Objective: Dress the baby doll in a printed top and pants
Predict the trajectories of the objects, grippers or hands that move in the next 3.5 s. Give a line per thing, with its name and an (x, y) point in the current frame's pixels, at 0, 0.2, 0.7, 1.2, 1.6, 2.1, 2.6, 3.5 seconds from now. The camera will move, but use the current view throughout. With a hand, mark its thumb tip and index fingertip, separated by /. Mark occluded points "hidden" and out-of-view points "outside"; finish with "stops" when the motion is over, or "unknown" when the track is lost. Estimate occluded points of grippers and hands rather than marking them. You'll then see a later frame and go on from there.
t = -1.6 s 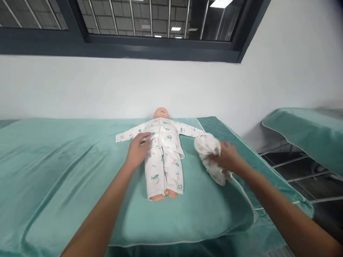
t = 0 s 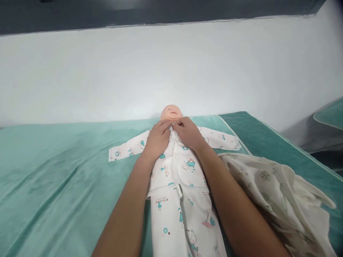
left hand: (166, 130)/(176, 123) (167, 130)/(177, 122) (167, 130)/(176, 123) (167, 130)/(176, 121) (169, 138)/(178, 133) (169, 142)/(176, 137) (170, 143)/(175, 141) (172, 144)/(176, 143)
right hand: (175, 125)/(177, 130) (176, 123)/(178, 128) (175, 124)/(178, 127) (176, 124)/(178, 126) (183, 129)/(188, 128) (179, 141)/(176, 137) (177, 140)/(179, 139) (177, 142)/(177, 138)

